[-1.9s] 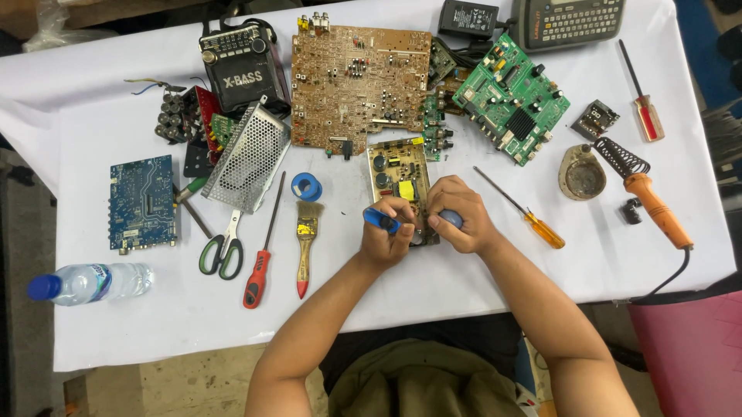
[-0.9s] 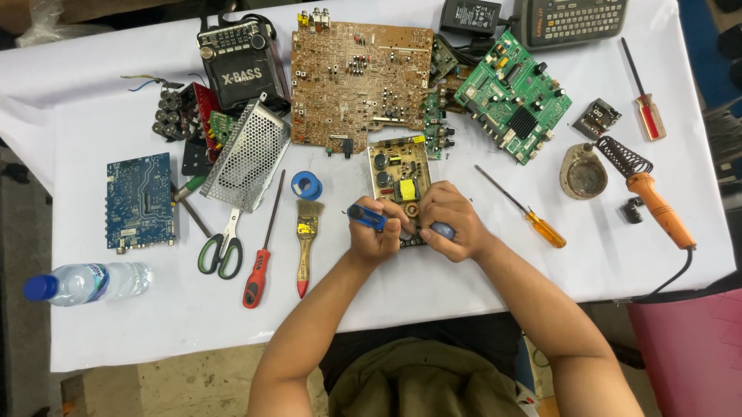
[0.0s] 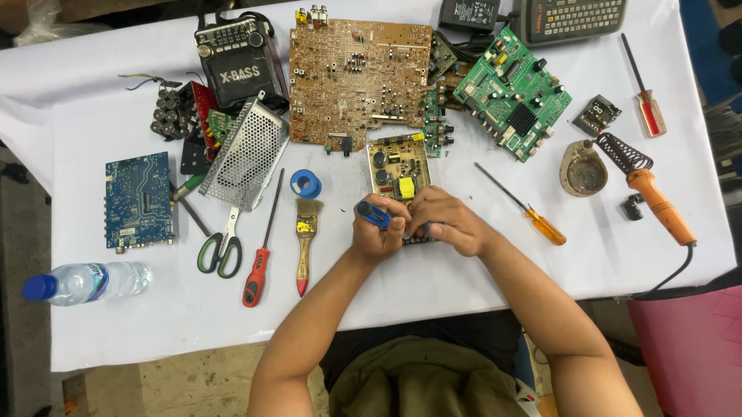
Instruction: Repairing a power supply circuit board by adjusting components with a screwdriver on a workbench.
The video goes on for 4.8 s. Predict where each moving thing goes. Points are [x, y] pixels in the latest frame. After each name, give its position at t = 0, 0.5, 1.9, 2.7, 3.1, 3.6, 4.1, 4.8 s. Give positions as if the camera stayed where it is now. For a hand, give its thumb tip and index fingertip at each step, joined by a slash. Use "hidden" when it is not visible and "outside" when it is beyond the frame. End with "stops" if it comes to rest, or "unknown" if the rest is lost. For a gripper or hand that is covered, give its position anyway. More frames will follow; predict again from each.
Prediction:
right hand: [429, 227]/[407, 237] [414, 244]/[418, 239] [417, 239]/[410, 231] [411, 243]/[413, 240] [412, 257]/[411, 235] [410, 255]/[409, 237] [424, 231]/[409, 241] [426, 239]/[410, 239]

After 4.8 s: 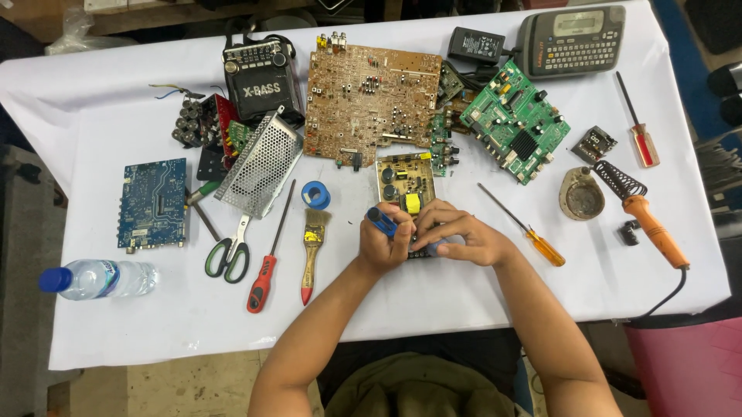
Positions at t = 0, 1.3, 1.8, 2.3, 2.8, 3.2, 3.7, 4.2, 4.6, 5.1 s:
blue utility knife: [386, 225] [390, 234] [403, 237] [411, 230] [423, 232] [446, 251] [425, 238] [429, 237] [430, 247] [424, 242]
blue-handled screwdriver: [434, 247] [439, 241] [447, 230] [452, 220] [452, 214] stops
left hand: [407, 222]/[400, 210] [411, 238]/[405, 218] [423, 241]/[420, 222] [430, 237]/[430, 218] [423, 218]/[455, 236] [454, 257]/[474, 258] [429, 241]/[458, 248] [442, 240]/[463, 245] [441, 262]/[465, 261] [434, 255]/[462, 260]
right hand: [432, 249]/[416, 249] [435, 257]/[425, 239] [444, 240]/[433, 224] [449, 226]/[437, 207] [448, 221]/[437, 201] [448, 218]/[433, 201] [446, 217]/[432, 201] [448, 217]/[433, 201] [444, 214]/[432, 200] [443, 213]/[430, 201]

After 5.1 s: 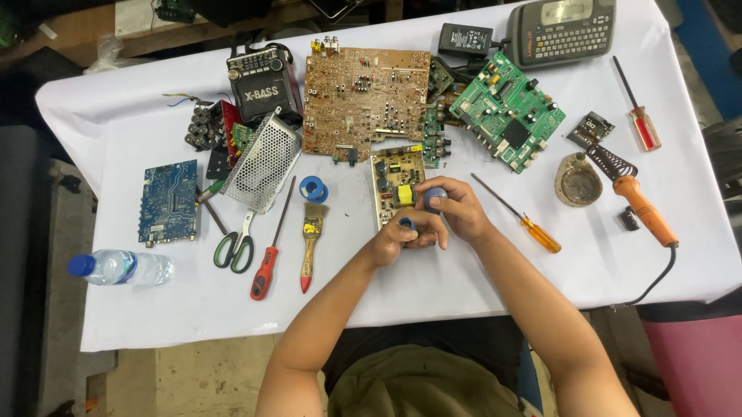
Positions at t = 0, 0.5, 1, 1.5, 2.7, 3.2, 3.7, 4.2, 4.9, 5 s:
blue utility knife: [407, 227] [396, 216] [398, 223] [381, 227] [381, 228] [373, 234] [373, 234] [370, 226] [366, 218] [367, 219]
blue-handled screwdriver: [435, 199] [435, 198] [437, 203] [424, 207] [423, 209] [410, 222] [410, 222] [415, 232] [414, 228] [423, 230]
left hand: [415, 238]/[445, 244] [407, 223]/[433, 213] [428, 224]/[430, 219] [413, 227]/[414, 228] [408, 224]/[410, 234] [401, 227]/[403, 231] [399, 233]/[403, 232] [393, 226]/[399, 220] [387, 217]/[396, 216] [390, 220]/[399, 217]
right hand: [428, 200]/[416, 189] [432, 197]/[418, 184] [431, 195]/[418, 186] [417, 203]/[407, 196] [416, 205]/[405, 198] [399, 226]/[393, 213] [398, 232]/[392, 216] [407, 245]/[416, 223] [404, 239]/[395, 233] [398, 247]/[405, 238]

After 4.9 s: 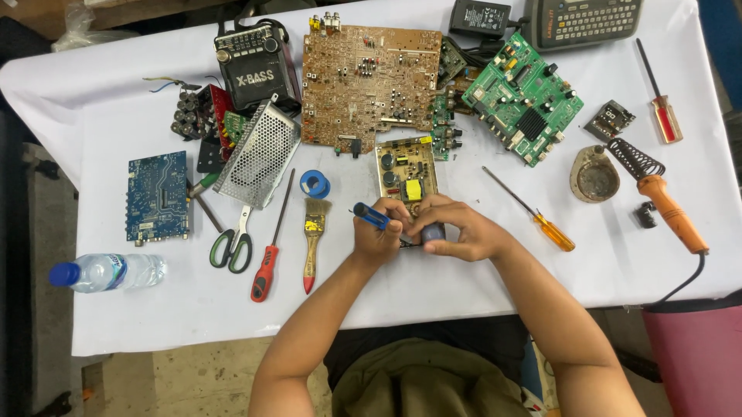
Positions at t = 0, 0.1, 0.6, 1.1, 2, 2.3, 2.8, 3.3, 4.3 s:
left hand: [400, 219]/[408, 215] [404, 223]/[411, 216] [399, 221]/[411, 213] [409, 218]/[416, 206] [367, 208]/[389, 182] [345, 209]/[387, 207] [390, 217]/[413, 194] [400, 222]/[407, 192] [384, 225]/[399, 205]

